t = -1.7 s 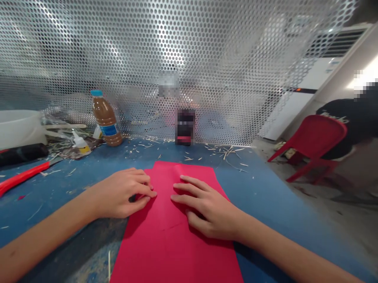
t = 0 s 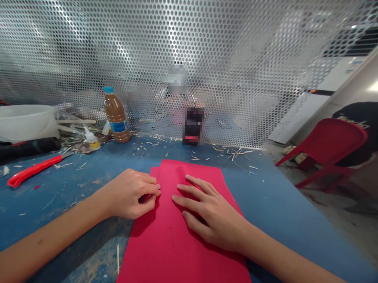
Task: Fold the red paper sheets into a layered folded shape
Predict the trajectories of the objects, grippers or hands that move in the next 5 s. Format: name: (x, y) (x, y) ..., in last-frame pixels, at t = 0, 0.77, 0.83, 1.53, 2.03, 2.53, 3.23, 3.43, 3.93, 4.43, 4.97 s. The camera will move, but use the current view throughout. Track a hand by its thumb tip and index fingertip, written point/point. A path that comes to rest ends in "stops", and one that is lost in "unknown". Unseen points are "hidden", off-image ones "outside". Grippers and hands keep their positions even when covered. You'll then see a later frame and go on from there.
right hand: (186, 211)/(172, 200) (186, 211)/(172, 200) (186, 211)/(172, 200) (186, 211)/(172, 202) (182, 225)/(172, 201) stops

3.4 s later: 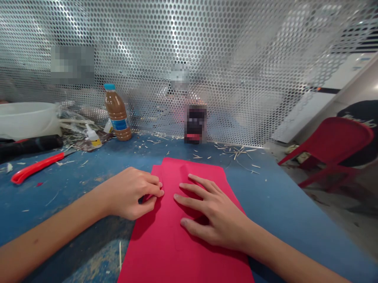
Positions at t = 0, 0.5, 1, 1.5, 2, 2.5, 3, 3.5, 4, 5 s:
left hand: (155, 197)/(162, 202) (156, 196)/(160, 202) (155, 196)/(160, 202) (155, 197)/(157, 203) (155, 196)/(159, 203) (148, 180)/(159, 181) (160, 195)/(166, 197) (165, 218)/(163, 225) (172, 228)/(179, 223) (176, 231)/(183, 221)
right hand: (184, 221)/(174, 200) (184, 222)/(174, 200) (184, 222)/(174, 200) (184, 222)/(174, 200) (183, 223)/(174, 200) (184, 223)/(174, 200) (184, 222)/(174, 200) (191, 215)/(176, 200) (217, 213)/(212, 223) (200, 205)/(209, 193)

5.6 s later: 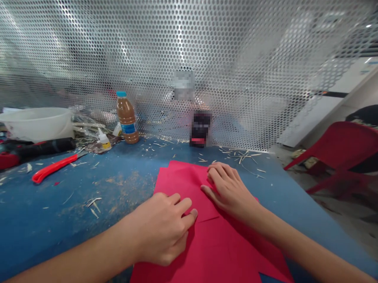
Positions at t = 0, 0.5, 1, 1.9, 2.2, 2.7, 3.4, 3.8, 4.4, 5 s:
left hand: (186, 234)/(188, 226) (185, 231)/(191, 223) (186, 230)/(188, 224) (201, 229)/(213, 213) (205, 232)/(215, 216) (212, 252)/(220, 216) (213, 257)/(220, 217) (214, 255)/(219, 216) (215, 263)/(218, 216) (215, 265)/(219, 214)
right hand: (204, 183)/(205, 180) (196, 162)/(196, 156) (203, 233)/(188, 198) (225, 204)/(202, 192) (223, 203)/(202, 193) (214, 200)/(211, 191) (201, 173)/(204, 178) (194, 165)/(195, 158) (215, 203)/(219, 209) (204, 174)/(206, 180)

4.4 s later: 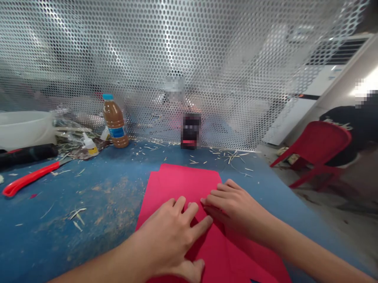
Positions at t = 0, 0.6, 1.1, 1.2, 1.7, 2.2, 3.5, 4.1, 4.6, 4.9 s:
red paper sheet: (189, 204) (188, 204) (188, 206) (189, 205) (188, 205) (191, 206) (192, 177) (195, 181) (194, 185) (197, 190)
left hand: (207, 266)/(209, 218) (206, 269)/(210, 216) (206, 269)/(209, 217) (205, 266)/(203, 220) (200, 257)/(200, 219) (196, 238)/(199, 219) (182, 197)/(194, 156) (174, 185)/(192, 165) (186, 195)/(186, 178) (185, 185)/(187, 189)
right hand: (206, 205)/(209, 211) (195, 176)/(197, 182) (191, 168)/(191, 171) (194, 173)/(195, 176) (206, 198)/(209, 206) (217, 213)/(223, 225) (223, 155)/(226, 165) (236, 153)/(227, 156) (207, 183)/(209, 185) (209, 183)/(210, 183)

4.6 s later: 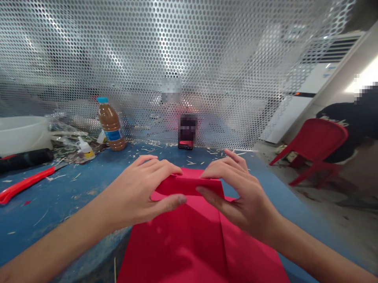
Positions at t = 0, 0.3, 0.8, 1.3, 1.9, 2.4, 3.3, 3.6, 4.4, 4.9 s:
red paper sheet: (189, 187) (192, 192) (193, 191) (189, 216) (188, 216) (188, 215) (188, 231) stops
left hand: (182, 197)/(182, 179) (180, 187)/(182, 191) (170, 173)/(162, 184) (165, 190)/(169, 190) (175, 205)/(177, 202) (166, 196)/(157, 201) (186, 227)/(184, 216) (186, 218)/(184, 214) (180, 215)/(186, 208) (181, 215)/(188, 208)
right hand: (202, 185)/(203, 187) (203, 184)/(204, 184) (213, 160)/(213, 167) (204, 188)/(206, 190) (195, 201)/(192, 200) (203, 193)/(209, 200) (195, 198)/(188, 200) (196, 198)/(189, 201) (197, 198)/(190, 195) (197, 198)/(192, 197)

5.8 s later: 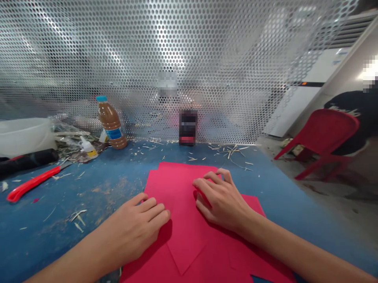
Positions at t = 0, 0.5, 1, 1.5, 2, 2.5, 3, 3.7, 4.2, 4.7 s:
red paper sheet: (186, 222) (189, 225) (188, 219) (172, 193) (184, 215) (180, 219) (178, 220) (178, 220) (179, 213) (179, 211)
left hand: (157, 220)/(166, 222) (189, 260)/(181, 216) (176, 215)/(177, 214) (146, 170)/(147, 178) (159, 218)/(177, 206) (165, 234)/(178, 201) (174, 236)/(178, 200) (175, 235)/(178, 201) (169, 227)/(174, 194) (167, 221)/(173, 195)
right hand: (199, 193)/(195, 194) (202, 193)/(195, 184) (215, 165)/(215, 159) (199, 180)/(198, 168) (203, 186)/(196, 182) (186, 215)/(179, 187) (186, 214)/(180, 185) (185, 214)/(181, 185) (186, 208)/(183, 179) (187, 207)/(185, 181)

